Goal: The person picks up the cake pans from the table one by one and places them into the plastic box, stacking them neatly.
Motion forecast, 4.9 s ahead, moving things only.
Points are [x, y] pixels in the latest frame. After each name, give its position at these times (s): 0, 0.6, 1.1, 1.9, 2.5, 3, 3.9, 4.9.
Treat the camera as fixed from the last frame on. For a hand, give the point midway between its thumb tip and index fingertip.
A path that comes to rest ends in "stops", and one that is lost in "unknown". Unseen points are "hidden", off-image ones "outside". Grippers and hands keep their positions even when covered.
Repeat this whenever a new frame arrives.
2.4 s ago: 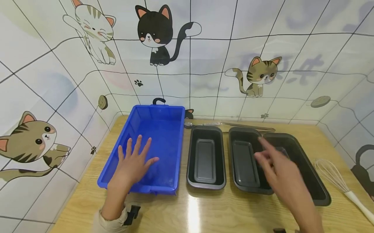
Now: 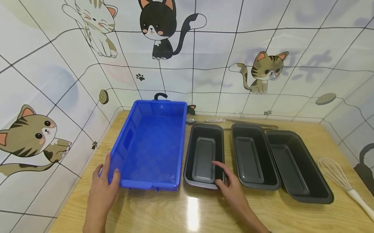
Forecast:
dark gray loaf pan: [205, 157] [206, 147] [202, 135] [169, 132] [157, 128] [145, 131] [149, 136] [149, 136]
right hand: [217, 171] [220, 164] [217, 151] [186, 145] [171, 141] [156, 140] [162, 143] [275, 175]

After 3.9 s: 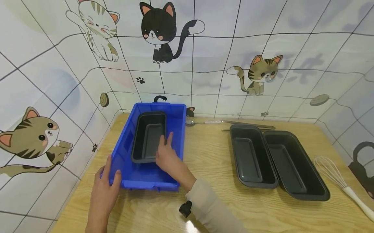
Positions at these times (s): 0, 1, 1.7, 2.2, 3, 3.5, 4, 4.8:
dark gray loaf pan: [252, 156] [252, 156] [252, 156] [250, 158] [247, 156] [240, 147] [227, 137] [191, 125]
right hand: [162, 144] [273, 174] [262, 176] [261, 169] [261, 169] [255, 162] [242, 151] [207, 138]

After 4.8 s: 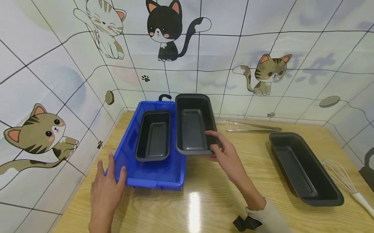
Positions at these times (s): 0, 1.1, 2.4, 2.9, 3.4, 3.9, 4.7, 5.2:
dark gray loaf pan: [196, 124] [156, 132] [152, 135] stops
right hand: [211, 138] [170, 141] [166, 141] [168, 142] [168, 146] [179, 147] [326, 171] [317, 177]

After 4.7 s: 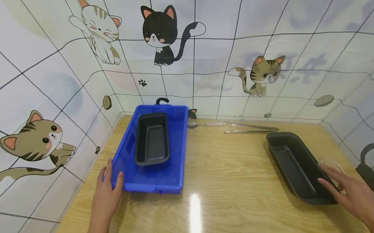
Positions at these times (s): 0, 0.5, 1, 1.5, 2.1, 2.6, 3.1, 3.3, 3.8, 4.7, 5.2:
dark gray loaf pan: [302, 168] [302, 168] [297, 164] [281, 146] [252, 133] [231, 127] [211, 124] [205, 123] [194, 125] [158, 128] [152, 134]
right hand: [322, 169] [314, 176] [312, 175] [292, 163] [265, 148] [245, 140] [226, 137] [219, 137] [209, 138] [172, 138] [165, 140]

